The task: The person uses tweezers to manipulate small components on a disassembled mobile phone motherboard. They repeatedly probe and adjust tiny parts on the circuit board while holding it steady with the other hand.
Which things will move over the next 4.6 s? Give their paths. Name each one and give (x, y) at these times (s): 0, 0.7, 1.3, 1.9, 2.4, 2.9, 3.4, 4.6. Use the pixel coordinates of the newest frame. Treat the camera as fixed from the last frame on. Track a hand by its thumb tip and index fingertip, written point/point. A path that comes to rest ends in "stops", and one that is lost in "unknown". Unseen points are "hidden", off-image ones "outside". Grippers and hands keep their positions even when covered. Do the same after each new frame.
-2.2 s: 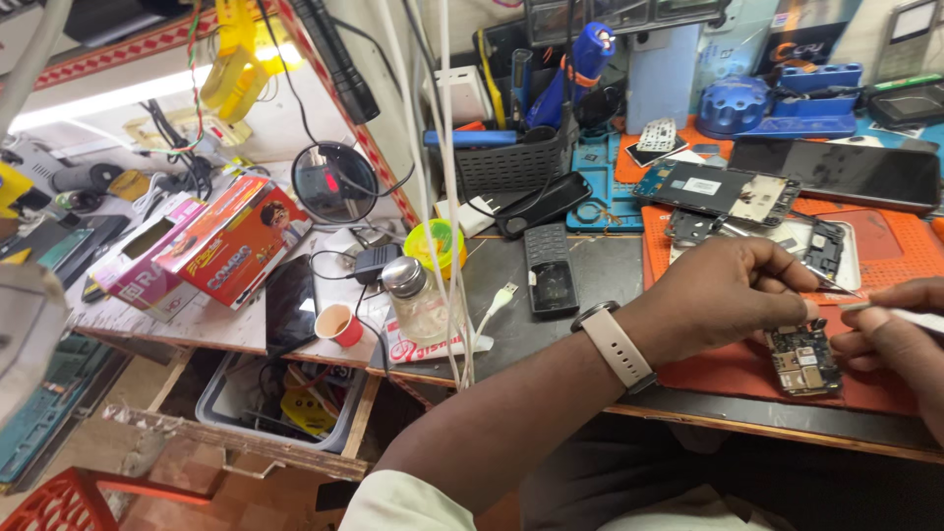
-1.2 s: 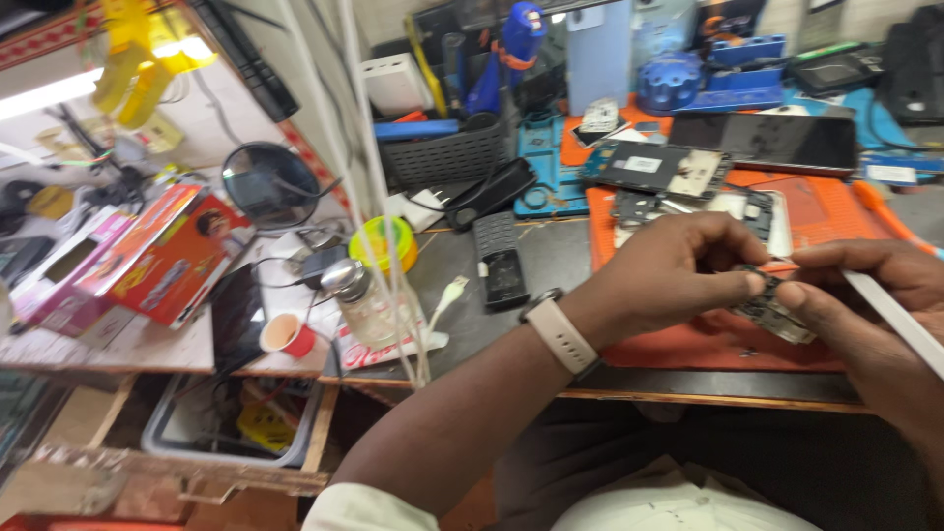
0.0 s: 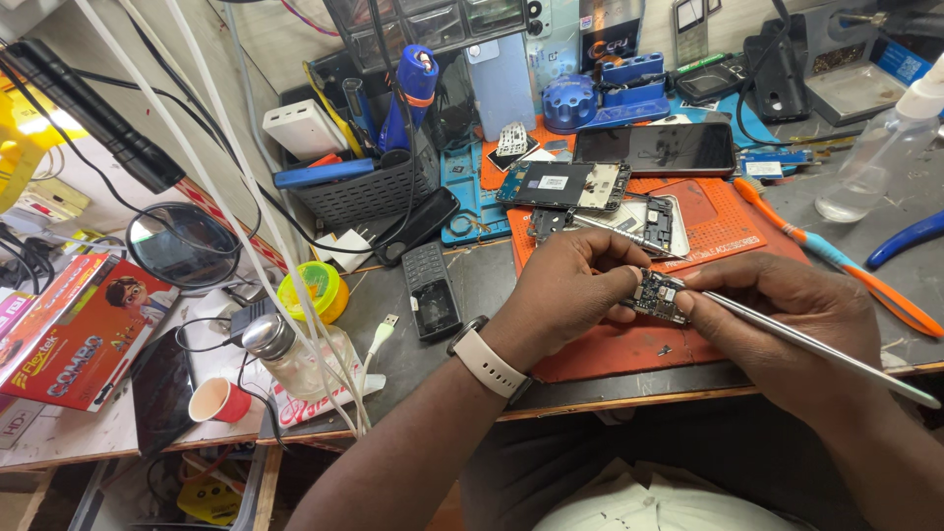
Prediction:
small phone motherboard: (658, 298) (663, 312) (658, 315) (659, 314) (661, 318) stops
left hand: (639, 277)/(647, 266) (639, 288)/(644, 275) (636, 293)/(640, 281) stops
right hand: (689, 300)/(690, 284) (692, 304)/(704, 294) (686, 303)/(701, 302) (681, 297)/(698, 298) (688, 305)/(704, 305) stops

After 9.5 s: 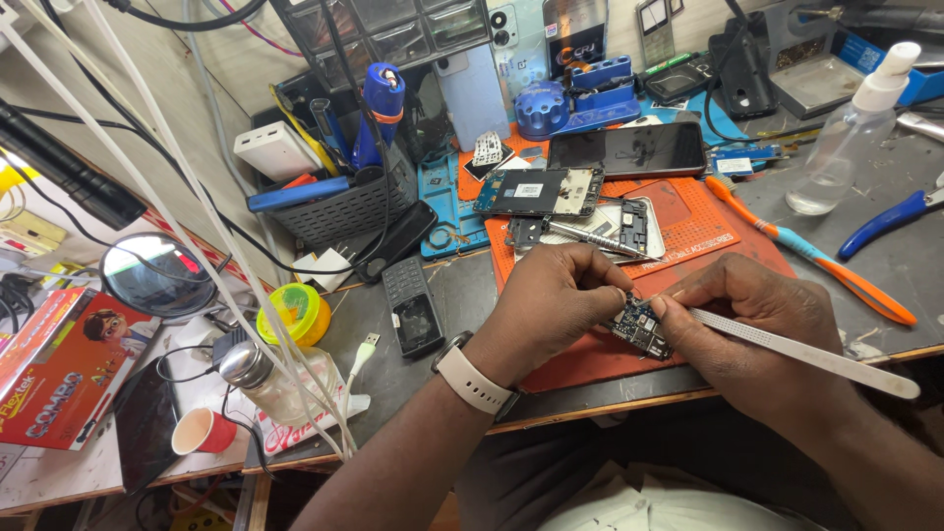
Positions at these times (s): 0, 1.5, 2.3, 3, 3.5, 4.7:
small phone motherboard: (640, 326) (641, 325) (634, 307) (638, 313) (640, 308) (652, 303)
long metal tweezers: (789, 348) (788, 346) (762, 343) (768, 353) stops
left hand: (619, 299)/(625, 292) (622, 299)/(628, 290) (613, 285)/(622, 273) (617, 281)/(623, 275) (609, 271)/(618, 263) (629, 286)/(637, 269)
right hand: (662, 311)/(678, 312) (665, 312)/(678, 313) (650, 306)/(660, 277) (657, 311)/(662, 289) (660, 306)/(665, 286) (679, 282)/(671, 258)

